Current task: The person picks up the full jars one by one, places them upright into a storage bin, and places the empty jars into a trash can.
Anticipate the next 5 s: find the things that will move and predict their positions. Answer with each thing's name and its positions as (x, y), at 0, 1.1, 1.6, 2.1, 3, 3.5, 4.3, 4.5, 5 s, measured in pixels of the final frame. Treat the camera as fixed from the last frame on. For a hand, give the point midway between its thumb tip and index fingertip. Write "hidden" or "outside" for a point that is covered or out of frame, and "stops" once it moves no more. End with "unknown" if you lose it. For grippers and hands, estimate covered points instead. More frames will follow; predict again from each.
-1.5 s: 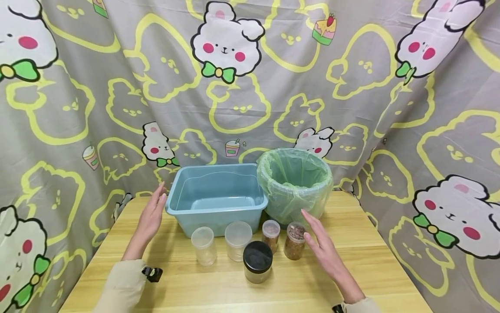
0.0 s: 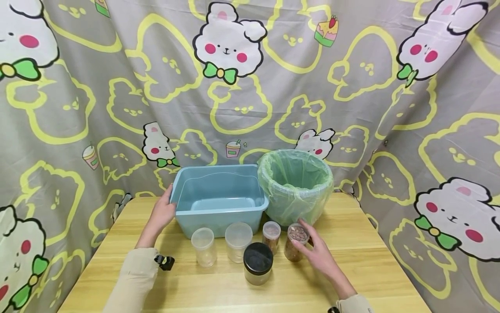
wider clear jar of brown grains: (296, 243) (296, 245) (296, 235) (290, 215) (258, 183) (244, 181) (236, 185) (235, 189) (234, 193)
right hand: (298, 232) (298, 234) (300, 223) (293, 202) (258, 169) (243, 167) (235, 174) (234, 177) (231, 184)

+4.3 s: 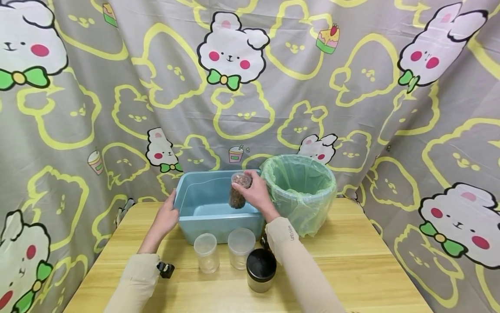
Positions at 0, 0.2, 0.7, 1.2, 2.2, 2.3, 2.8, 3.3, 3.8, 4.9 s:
wider clear jar of brown grains: (239, 190) (238, 193) (237, 198) (237, 202) (236, 206) stops
right hand: (238, 179) (237, 182) (234, 189) (233, 193) (233, 205) (233, 205) (235, 205) (234, 203) (230, 188) (275, 227)

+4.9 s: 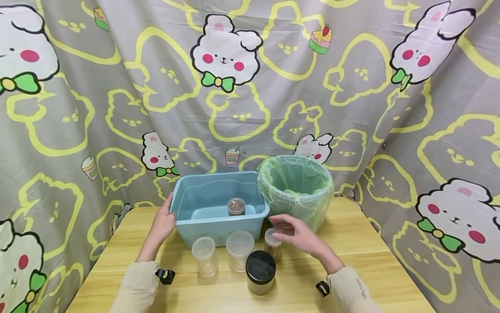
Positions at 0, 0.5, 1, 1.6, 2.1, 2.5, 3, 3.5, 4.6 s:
slim clear jar of brown grains: (273, 243) (273, 243) (273, 244) (273, 233) (264, 208) (245, 190) (223, 182) (213, 191) (211, 210)
right hand: (273, 228) (271, 240) (271, 241) (271, 228) (262, 202) (243, 180) (221, 172) (210, 185) (209, 209)

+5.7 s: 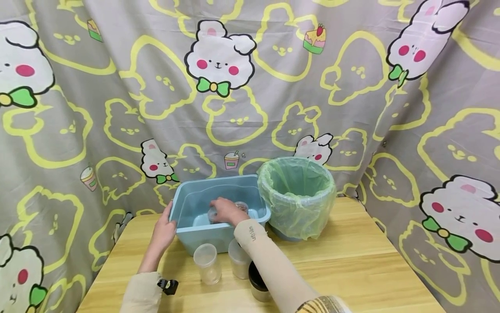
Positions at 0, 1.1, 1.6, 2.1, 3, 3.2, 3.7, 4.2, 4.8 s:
left hand: (170, 213) (170, 213) (169, 213) (169, 212) (179, 227) (188, 248) (204, 259) (207, 261) (209, 255)
right hand: (210, 215) (241, 197) (292, 188) (314, 189) (318, 194) stops

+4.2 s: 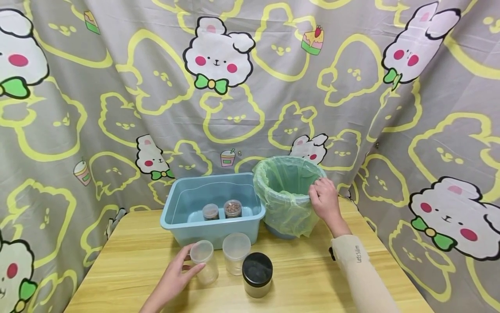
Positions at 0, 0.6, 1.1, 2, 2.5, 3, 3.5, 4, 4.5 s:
narrow empty clear jar: (205, 261) (208, 256) (210, 248) (229, 214) (250, 183) (263, 167) (274, 166) (281, 172) (287, 175)
left hand: (202, 257) (205, 252) (205, 242) (224, 211) (246, 181) (259, 163) (269, 158) (280, 166) (287, 173)

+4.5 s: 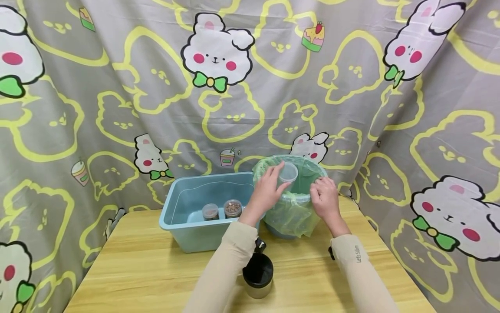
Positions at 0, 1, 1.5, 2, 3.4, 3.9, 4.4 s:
left hand: (288, 172) (286, 172) (266, 186) (242, 228) (237, 254) stops

